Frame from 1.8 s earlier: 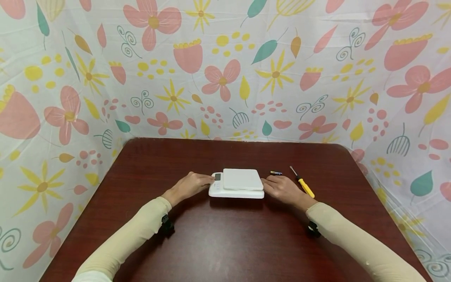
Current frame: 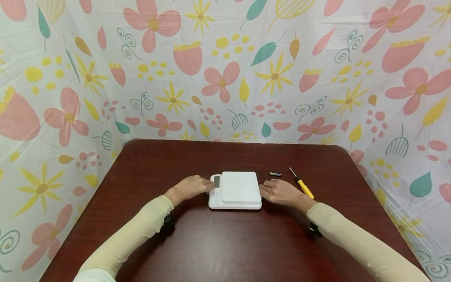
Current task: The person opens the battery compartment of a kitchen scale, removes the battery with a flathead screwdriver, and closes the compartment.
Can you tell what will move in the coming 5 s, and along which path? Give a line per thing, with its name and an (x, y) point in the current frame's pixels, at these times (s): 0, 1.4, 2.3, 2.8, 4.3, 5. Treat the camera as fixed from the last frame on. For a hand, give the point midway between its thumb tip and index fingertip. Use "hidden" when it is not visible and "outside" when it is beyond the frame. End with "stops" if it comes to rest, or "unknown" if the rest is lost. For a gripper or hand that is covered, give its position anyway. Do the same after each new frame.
left hand: (217, 188) (217, 178) (221, 180) (221, 180) (217, 186) (218, 197)
right hand: (269, 188) (271, 197) (264, 208) (263, 210) (265, 195) (262, 178)

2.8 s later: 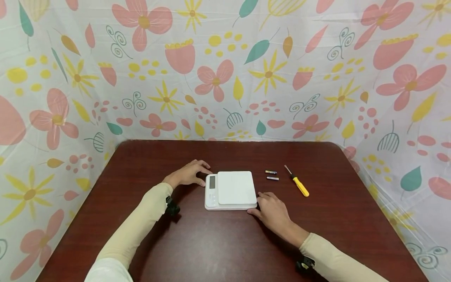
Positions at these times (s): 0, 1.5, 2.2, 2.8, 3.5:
left hand: (217, 180) (213, 185) (214, 197) (217, 207) (219, 212)
right hand: (259, 208) (261, 193) (258, 176) (251, 175) (248, 175)

